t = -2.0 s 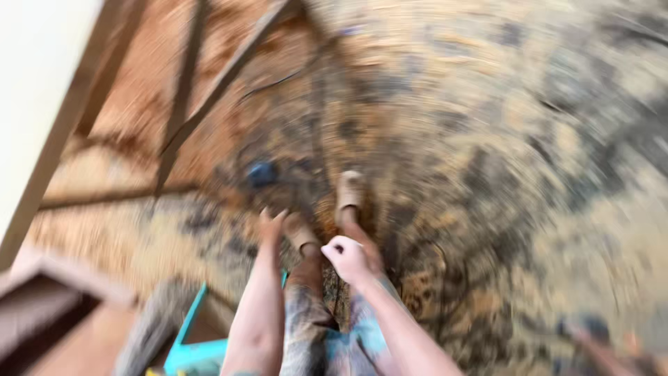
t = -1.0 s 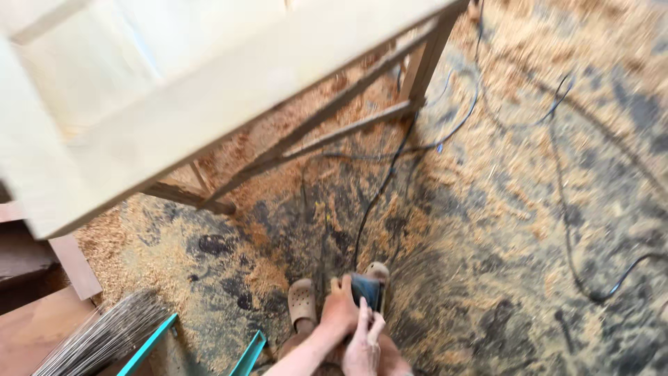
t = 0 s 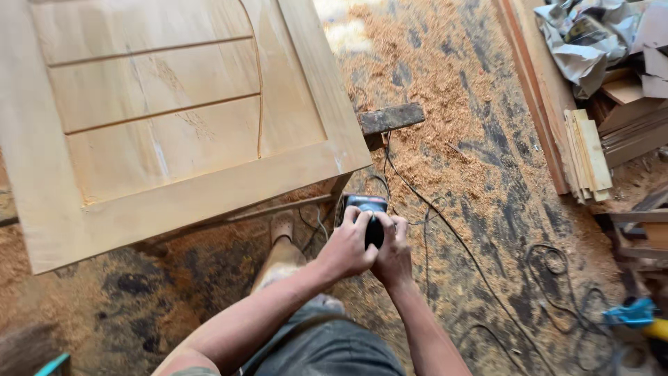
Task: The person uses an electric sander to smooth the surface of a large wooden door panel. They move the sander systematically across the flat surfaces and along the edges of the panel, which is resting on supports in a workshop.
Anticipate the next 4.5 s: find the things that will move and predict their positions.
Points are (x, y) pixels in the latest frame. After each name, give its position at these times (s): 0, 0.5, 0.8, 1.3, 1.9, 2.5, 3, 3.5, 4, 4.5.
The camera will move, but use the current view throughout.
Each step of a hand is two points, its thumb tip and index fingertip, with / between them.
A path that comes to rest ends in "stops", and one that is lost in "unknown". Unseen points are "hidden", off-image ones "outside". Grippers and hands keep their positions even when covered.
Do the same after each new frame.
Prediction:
blue electric palm sander: (367, 219) (350, 146) (345, 114) (339, 119) (334, 130) (328, 113) (341, 152) (219, 193) (134, 218) (317, 146)
black power cord: (311, 232) (311, 232) (349, 198) (351, 216) (352, 223) (343, 220) (388, 191) (326, 194) (280, 216) (377, 185)
left hand: (373, 245)/(369, 217) (357, 166)/(345, 147) (367, 191)/(349, 175) (358, 208)/(353, 214) (356, 231)/(353, 235) (354, 232)/(349, 239) (374, 204)/(369, 215) (299, 229)/(308, 235) (263, 253)/(273, 253) (356, 213)/(360, 218)
right hand: (367, 242)/(381, 217) (349, 167)/(358, 135) (346, 125)/(353, 95) (337, 115)/(343, 101) (335, 124)/(341, 113) (330, 111)/(332, 97) (349, 156)/(334, 148) (221, 195)/(203, 190) (131, 214)/(125, 202) (329, 150)/(315, 142)

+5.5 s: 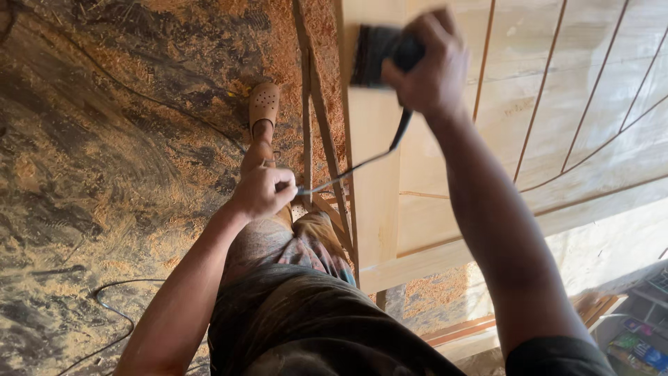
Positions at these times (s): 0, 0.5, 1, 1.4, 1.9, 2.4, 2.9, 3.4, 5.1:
blue electric palm sander: (385, 56) (383, 118) (377, 295) (371, 225) outside outside outside outside outside
black power cord: (329, 183) (315, 189) (326, 280) (327, 239) (296, 133) (263, 104) (276, 53) (292, 37) (292, 37)
left hand: (292, 188)/(287, 198) (279, 208)/(276, 216) (308, 283)/(301, 286) (294, 244)/(291, 242) (236, 107)/(231, 122) (193, 73)/(191, 87) (213, 33)/(221, 41) outside outside
right hand: (395, 57)/(408, 36) (394, 147)/(405, 128) (374, 305)/(382, 294) (373, 236)/(383, 224) outside outside outside outside unknown

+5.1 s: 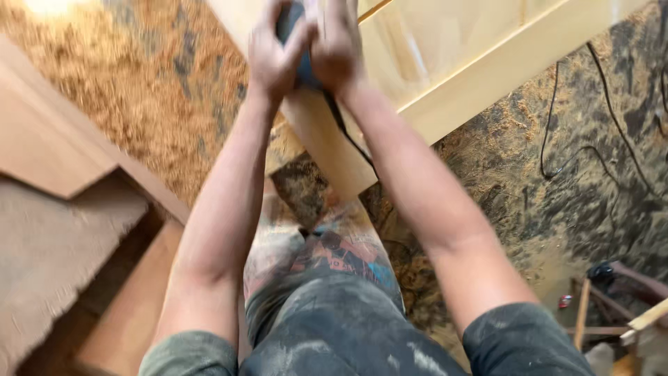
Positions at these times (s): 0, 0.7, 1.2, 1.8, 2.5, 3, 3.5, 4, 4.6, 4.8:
blue electric palm sander: (300, 47) (397, 169) (507, 134) (406, 132) (315, 126) (256, 38) outside (291, 117) outside outside
black power cord: (355, 144) (344, 219) (498, 155) (476, 29) (488, 10) stops
left hand: (310, 29)/(302, 13) (397, 168)/(402, 151) (502, 127)/(512, 106) (396, 115)/(401, 92) (335, 124)/(339, 113) (261, 35)/outside outside (319, 120)/(319, 94) outside outside

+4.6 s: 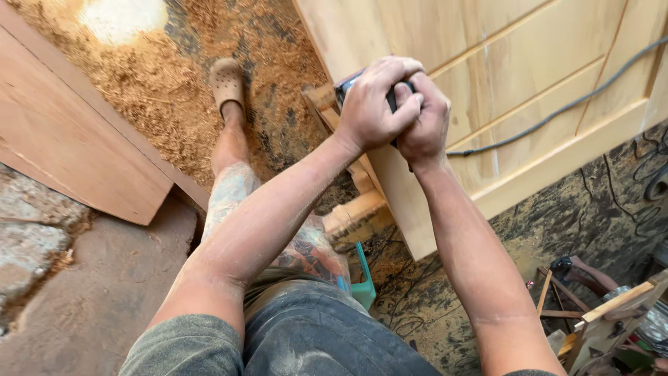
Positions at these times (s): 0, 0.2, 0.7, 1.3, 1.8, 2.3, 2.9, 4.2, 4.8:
blue electric palm sander: (381, 99) (336, 4) (354, 37) (401, 73) outside (368, 61) outside outside hidden
left hand: (416, 99)/(414, 71) outside (390, 27)/outside (435, 74)/(435, 44) outside (398, 62)/(404, 33) outside outside unknown
right hand: (399, 82)/(394, 86) outside (378, 21)/(370, 15) (419, 59)/(412, 58) outside (382, 50)/(377, 52) outside outside unknown

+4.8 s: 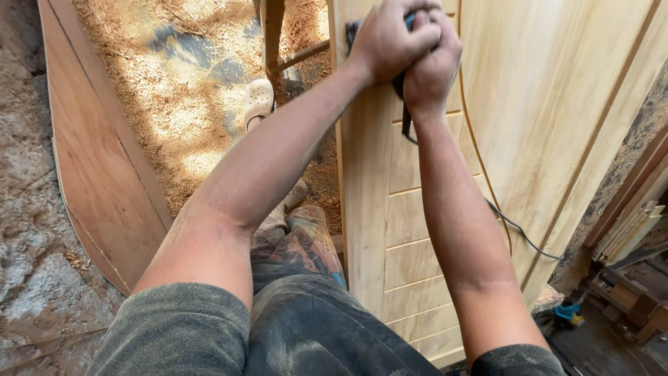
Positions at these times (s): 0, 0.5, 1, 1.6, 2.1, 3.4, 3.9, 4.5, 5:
blue electric palm sander: (391, 44) (387, 114) (372, 231) (367, 5) outside outside outside outside outside
left hand: (435, 26)/(431, 14) (415, 111)/(418, 90) (392, 237)/(398, 218) outside outside outside unknown
right hand: (424, 19)/(412, 23) (414, 105)/(399, 104) (383, 226)/(380, 220) outside outside outside unknown

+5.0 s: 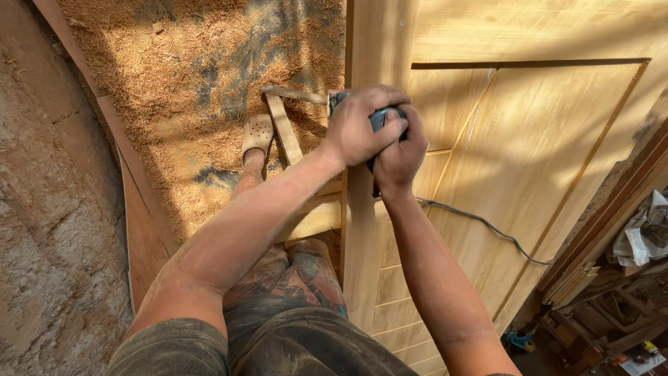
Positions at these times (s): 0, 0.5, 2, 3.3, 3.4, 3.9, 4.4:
blue electric palm sander: (371, 120) (390, 79) (398, 75) outside outside (607, 11) (641, 8)
right hand: (392, 117)/(389, 111) (419, 57)/(412, 59) (395, 75)/(431, 75) outside/(489, 2) outside (603, 16)/(618, 28) (635, 12)/(642, 22)

